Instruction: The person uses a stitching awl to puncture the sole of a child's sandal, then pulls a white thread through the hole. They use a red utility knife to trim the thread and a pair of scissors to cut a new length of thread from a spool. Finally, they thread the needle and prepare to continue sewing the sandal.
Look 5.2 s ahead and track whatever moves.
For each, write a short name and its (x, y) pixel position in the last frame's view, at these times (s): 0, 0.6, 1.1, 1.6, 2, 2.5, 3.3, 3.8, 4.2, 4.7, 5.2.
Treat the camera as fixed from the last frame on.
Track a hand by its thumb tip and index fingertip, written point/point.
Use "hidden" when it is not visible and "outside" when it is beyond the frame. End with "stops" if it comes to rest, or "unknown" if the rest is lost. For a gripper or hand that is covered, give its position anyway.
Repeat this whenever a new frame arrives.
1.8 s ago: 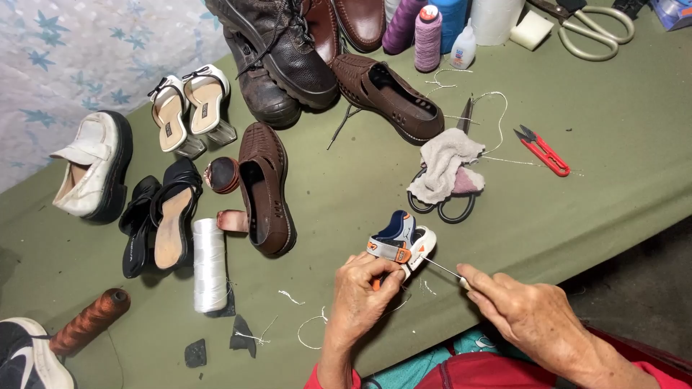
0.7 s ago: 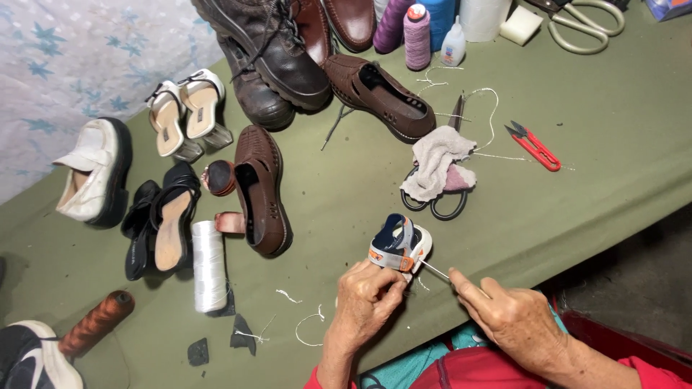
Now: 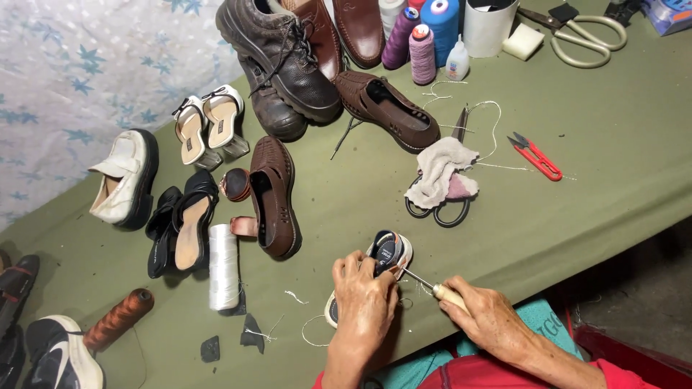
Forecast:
child's navy, grey and orange sandal: (376, 270) (378, 272) (370, 279) (370, 279) (370, 279) (370, 279) (377, 268) (370, 279) (377, 294) stops
wooden-handled stitching awl: (442, 293) (443, 289) (442, 288) (444, 289) (443, 291) (444, 290) (442, 290) (445, 304) (454, 311) (454, 316) (452, 310)
long piece of white thread: (306, 325) (306, 325) (287, 332) (269, 339) (255, 345) (325, 242) (288, 291) stops
left hand: (393, 283)/(395, 271) (373, 288)/(375, 293) (56, 340)/(77, 330) (112, 311)/(129, 306) (335, 237)/(333, 243) (327, 247)/(329, 214) (392, 288)/(383, 264) (397, 298)/(380, 277) (375, 323)/(386, 297) (372, 320)/(390, 297) (370, 312)/(386, 290)
right hand: (443, 305)/(447, 297) (442, 295)/(447, 301) (440, 294)/(445, 298) (442, 295)/(447, 299) (443, 297)/(447, 299) (443, 298)/(447, 299) (443, 303)/(446, 295) (447, 313)/(446, 299) (455, 321)/(449, 304) (458, 326)/(445, 324) (455, 322)/(442, 316)

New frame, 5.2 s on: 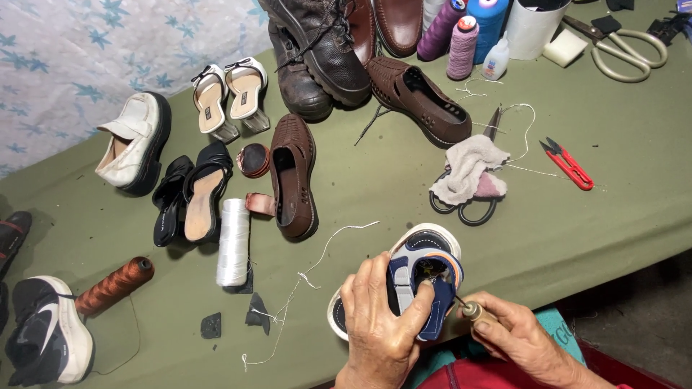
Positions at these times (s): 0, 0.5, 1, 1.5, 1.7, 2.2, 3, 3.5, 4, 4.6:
child's navy, grey and orange sandal: (409, 282) (406, 266) (341, 247) (409, 264) (410, 265) (406, 266) (412, 268) (403, 275) (409, 275) (410, 277)
wooden-handled stitching awl: (471, 310) (468, 301) (479, 315) (461, 227) (455, 228) (456, 228) (455, 230) (454, 235) (462, 233) (462, 239)
left hand: (407, 301)/(423, 280) (415, 275)/(406, 270) (375, 260)/(352, 246) (407, 267)/(410, 267) (422, 285)/(419, 271) (418, 253)/(418, 256) (386, 273)/(398, 263) (427, 263)/(432, 271) (332, 263)/(339, 271) (424, 280)/(432, 271)
right hand: (475, 322)/(460, 315) (472, 302)/(463, 320) (486, 314)/(477, 331) (439, 235)/(434, 235) (436, 235)/(439, 240) (437, 236)/(447, 247) (435, 238)/(447, 253) (437, 244)/(450, 258) (442, 241)/(450, 254) (443, 249)/(458, 267)

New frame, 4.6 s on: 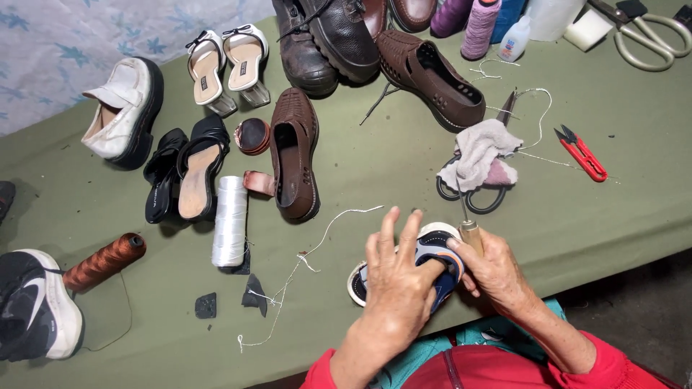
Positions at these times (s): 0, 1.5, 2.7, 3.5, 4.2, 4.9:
child's navy, grey and orange sandal: (413, 267) (421, 225) (421, 237) (409, 241) (413, 226) (394, 225)
wooden-handled stitching awl: (469, 230) (475, 187) (460, 197) (456, 218) (442, 208) (480, 206)
left hand: (430, 271)/(439, 263) (424, 211)/(428, 234) (424, 271)/(402, 214) (419, 270)/(410, 236) (417, 248)/(404, 228) (395, 225)/(385, 213)
right hand: (450, 240)/(464, 259) (452, 201)/(466, 220) (462, 194)/(443, 210) (463, 215)/(456, 196) (439, 210)/(423, 202) (487, 222)/(487, 212)

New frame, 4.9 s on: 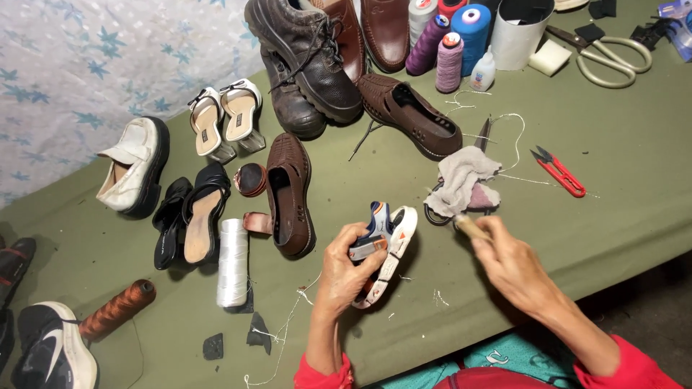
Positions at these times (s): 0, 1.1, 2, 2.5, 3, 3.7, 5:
child's navy, grey and orange sandal: (384, 252) (411, 243) (403, 265) (408, 264) (412, 275) (415, 293) (413, 283)
wooden-handled stitching awl: (467, 226) (475, 270) (491, 296) (489, 297) (483, 295) (487, 304) (483, 293)
left hand: (385, 252)/(375, 241) (423, 276)/(397, 242) (414, 298)/(404, 254) (418, 301)/(399, 247) (422, 295)/(392, 259) (422, 322)/(427, 289) (413, 329)/(425, 280)
right hand: (476, 242)/(475, 232) (480, 285)/(472, 265) (498, 313)/(486, 285) (497, 313)/(486, 286) (492, 307)/(483, 280) (492, 313)/(476, 296) (487, 303)/(468, 284)

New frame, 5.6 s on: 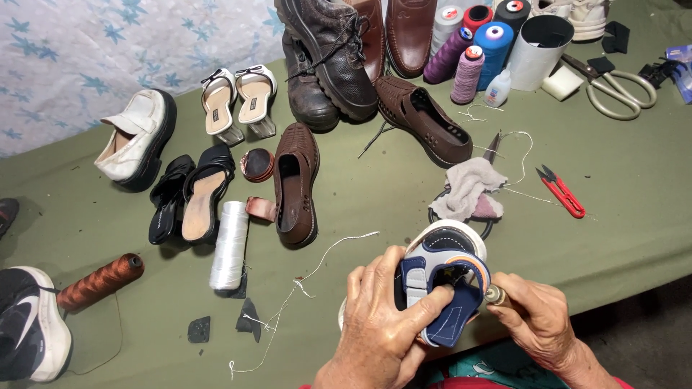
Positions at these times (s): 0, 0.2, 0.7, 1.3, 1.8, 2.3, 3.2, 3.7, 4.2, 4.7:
child's navy, grey and orange sandal: (430, 283) (431, 283) (423, 278) (421, 277) (416, 273) (394, 244) (390, 234) (381, 240) stops
wooden-handled stitching awl: (495, 295) (492, 304) (488, 295) (483, 295) (475, 290) (445, 264) (438, 253) (439, 256) stops
long piece of white thread: (297, 282) (297, 282) (297, 282) (297, 282) (297, 282) (297, 282) (297, 282) (317, 272) (314, 273) (276, 267)
left hand: (432, 327)/(447, 286) (431, 328)/(448, 284) (419, 324)/(439, 280) (417, 322)/(436, 279) (407, 318)/(429, 276) (392, 280)/(408, 247) (394, 266)/(399, 225) (322, 295)/(312, 286) (308, 279)/(304, 282) (273, 266)/(273, 255)
right hand: (494, 307)/(491, 285) (497, 312)/(476, 302) (489, 309)/(487, 285) (486, 309)/(482, 286) (478, 303)/(477, 281) (444, 268)/(447, 257) (438, 257)/(444, 250) (440, 257)/(445, 251) (437, 256)/(445, 238) (387, 278)/(378, 264)

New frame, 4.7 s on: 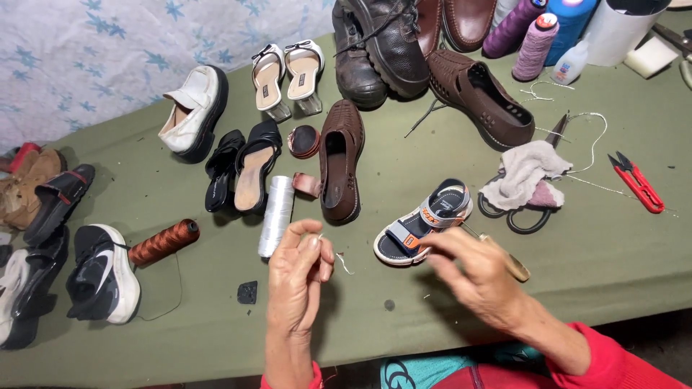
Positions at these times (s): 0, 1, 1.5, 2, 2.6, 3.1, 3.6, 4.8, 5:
long piece of white thread: (321, 240) (410, 252) (531, 214) (575, 230) (540, 230) (495, 266) (501, 263) (547, 242) (535, 211)
left hand: (319, 238)/(319, 228) (302, 246)/(300, 234) (399, 242)/(389, 220) (449, 250)/(432, 223) (434, 273)/(419, 233) (457, 273)/(461, 283) (401, 286)/(403, 284) (494, 217)/(486, 231) (504, 188)/(497, 204)
right hand: (430, 259)/(421, 244) (500, 238)/(509, 258) (648, 178)/(636, 194) (492, 263)/(477, 238) (492, 269)/(497, 268) (503, 278)/(495, 267) (522, 256)/(526, 272) (621, 203)/(635, 196) (613, 193)/(639, 187)

